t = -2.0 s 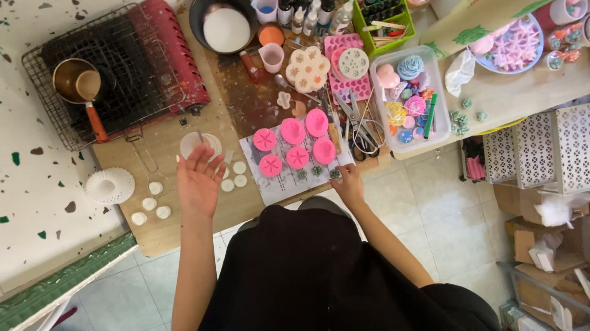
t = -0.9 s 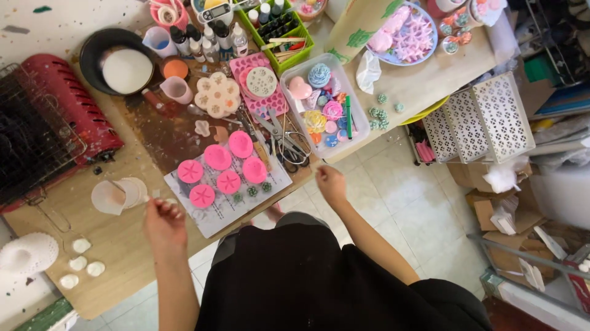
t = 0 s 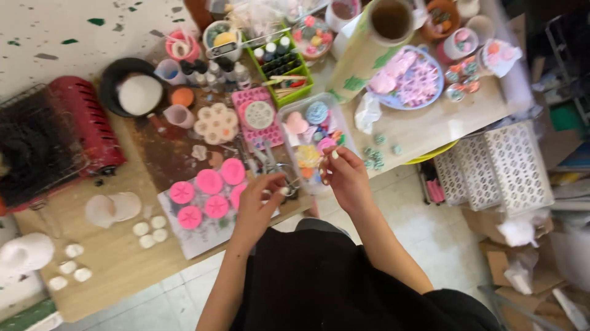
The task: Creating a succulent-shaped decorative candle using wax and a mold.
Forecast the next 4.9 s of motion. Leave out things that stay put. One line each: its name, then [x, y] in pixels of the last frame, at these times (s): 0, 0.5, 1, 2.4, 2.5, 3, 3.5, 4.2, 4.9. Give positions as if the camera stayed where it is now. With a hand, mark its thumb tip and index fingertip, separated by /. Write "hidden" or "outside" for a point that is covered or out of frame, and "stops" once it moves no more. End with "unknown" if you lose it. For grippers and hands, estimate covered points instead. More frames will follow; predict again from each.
long wooden skewer: hidden hidden [389, 133] hidden hidden [525, 223] [509, 228] [500, 227] [493, 223]
green wax succulent: [378, 165] [378, 165] [378, 165] [395, 175] [393, 176] [397, 175] [399, 174] [397, 171] [388, 171]
left hand: [282, 191]/[284, 178] [325, 184]/[324, 181] [323, 178]/[317, 185] [380, 176]/[383, 165] [378, 179]/[381, 164] [388, 181]/[385, 163] [390, 179]/[385, 163] [390, 177]/[384, 163] [384, 177]/[376, 163]
right hand: [334, 157]/[329, 153] [383, 160]/[377, 156] [380, 153]/[388, 140] [397, 190]/[405, 166] [445, 178]/[439, 168] [471, 202]/[476, 194] [454, 202]/[461, 197] [444, 199]/[455, 195] [431, 186]/[438, 183]

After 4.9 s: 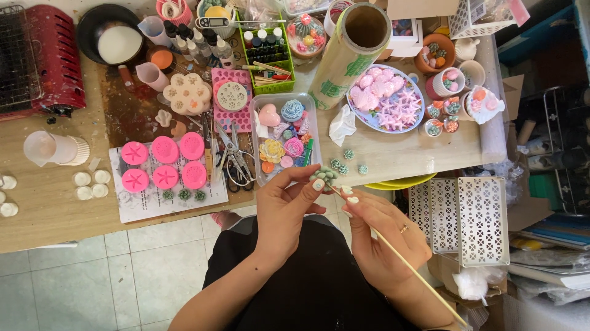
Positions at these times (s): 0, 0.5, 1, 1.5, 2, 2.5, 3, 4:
long wooden skewer: [396, 253] [384, 244] [377, 238] [386, 229] [349, 182] [262, 157] hidden hidden
green wax succulent: [324, 178] [321, 177] [320, 177] [294, 160] [281, 189] [160, 147] [157, 164] [185, 197]
left hand: [319, 183]/[320, 168] [314, 181]/[315, 167] [311, 179]/[312, 165] [278, 159]/[282, 149] [252, 201]/[251, 177] [116, 147]/[132, 141] [112, 163]/[121, 161] [79, 204]/[111, 165]
right hand: [351, 200]/[355, 197] [340, 195]/[344, 191] [336, 194]/[337, 191] [342, 193]/[346, 187] [338, 175]/[340, 165] [259, 182]/[259, 172] [243, 151]/[244, 150] [253, 127]/[258, 119]

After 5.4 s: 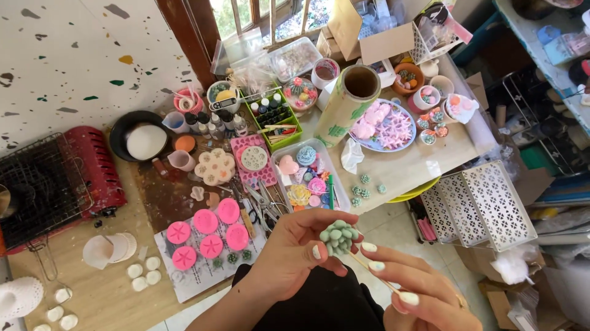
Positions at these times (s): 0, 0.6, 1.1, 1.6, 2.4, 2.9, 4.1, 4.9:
long wooden skewer: [387, 284] [405, 284] [415, 272] [417, 277] [431, 271] [410, 246] [397, 193] [544, 271]
green wax succulent: [338, 237] [331, 218] [322, 198] [323, 199] [326, 198] [324, 191] [388, 217] [393, 203]
left hand: [322, 247]/[351, 218] [327, 233]/[330, 207] [315, 206]/[314, 200] [317, 207]/[319, 202] [323, 206]/[324, 198] [315, 192]/[322, 188] [388, 228]/[374, 190] [390, 221]/[389, 190]
right hand: [386, 292]/[406, 286] [366, 246]/[378, 250] [348, 221]/[358, 217] [347, 219]/[353, 215] [346, 212]/[348, 207] [380, 229]/[382, 223] [411, 221]/[377, 220] [487, 239]/[464, 230]

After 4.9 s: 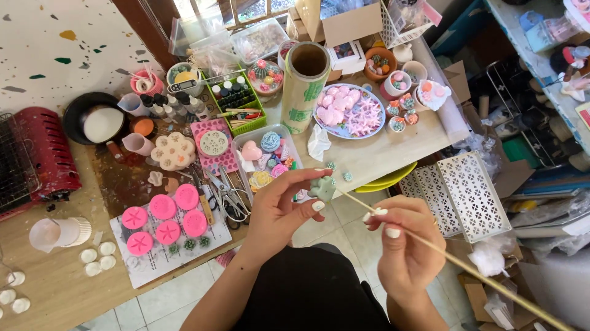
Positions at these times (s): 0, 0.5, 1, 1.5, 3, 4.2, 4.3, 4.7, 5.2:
long wooden skewer: [452, 259] [453, 262] [441, 253] [441, 247] [433, 218] hidden hidden [362, 171] [333, 171]
green wax succulent: [323, 188] [325, 187] [321, 187] [318, 186] [298, 215] [321, 197] [342, 192] [344, 184] [344, 184]
left hand: [319, 205]/[320, 174] [321, 205]/[323, 172] [318, 202]/[322, 173] [316, 200]/[319, 172] [300, 234]/[321, 203] [317, 216]/[313, 186] [309, 215]/[303, 187] [280, 205]/[276, 188] [275, 205]/[272, 195]
right hand: [401, 225]/[385, 216] [375, 219]/[374, 212] [358, 207]/[368, 203] [352, 201]/[362, 201] [395, 237]/[390, 229] [328, 202]/[324, 204] [345, 194]/[342, 197] [349, 183]/[354, 184] [333, 188]/[338, 177]

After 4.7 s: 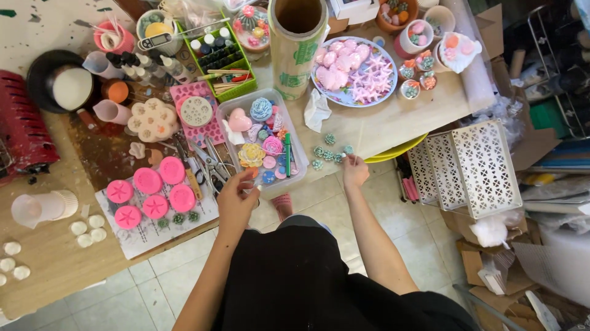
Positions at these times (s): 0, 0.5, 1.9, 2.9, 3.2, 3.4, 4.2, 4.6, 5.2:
long wooden skewer: [360, 143] [326, 143] [394, 275] [380, 274] [377, 280] [376, 279] [367, 254] [373, 266] [387, 278]
green wax succulent rosette: [328, 155] [326, 156] [239, 237] [233, 229] [233, 230] [230, 231] [228, 221] [229, 223] [226, 212]
left hand: [258, 191]/[253, 172] [253, 191]/[250, 179] [291, 211]/[275, 181] [280, 205]/[262, 180] [280, 206]/[264, 180] [279, 205]/[263, 180] [273, 198]/[252, 177] [274, 200]/[256, 178] [270, 193]/[251, 173]
right hand: [344, 156]/[349, 156] [325, 162]/[331, 150] [352, 243]/[348, 225] [302, 221]/[302, 216] [297, 219]/[295, 217] [291, 218]/[295, 216] [300, 214]/[301, 207] [289, 215]/[304, 217] [294, 224]/[319, 220]

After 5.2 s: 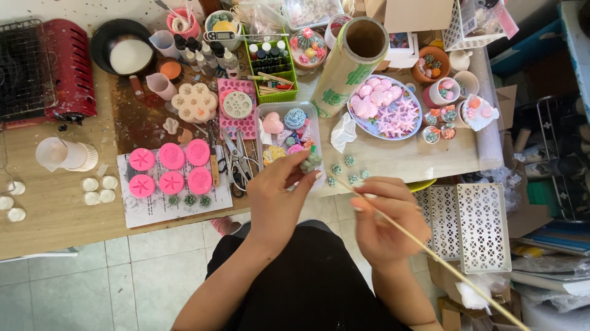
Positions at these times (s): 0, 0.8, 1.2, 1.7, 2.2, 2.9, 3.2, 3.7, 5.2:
long wooden skewer: [426, 250] [469, 215] [443, 246] [420, 250] [423, 247] [432, 239] [430, 243] [416, 246] [426, 243]
green wax succulent rosette: [311, 162] [317, 177] [311, 172] [311, 173] [311, 172] [312, 166] [311, 166] [309, 166] [302, 154]
left hand: [318, 175]/[308, 153] [318, 188]/[316, 164] [292, 162]/[328, 166] [290, 161]/[329, 165] [291, 161]/[328, 167] [299, 165]/[317, 162] [302, 165]/[313, 167] [300, 167]/[310, 167] [289, 151]/[301, 154]
right hand: [348, 196]/[370, 196] [405, 212]/[402, 200] [386, 219]/[409, 212] [368, 218]/[386, 215] [365, 215]/[386, 211] [359, 201]/[379, 196] [359, 200]/[378, 197] [351, 200]/[366, 195] [373, 216]/[399, 210]

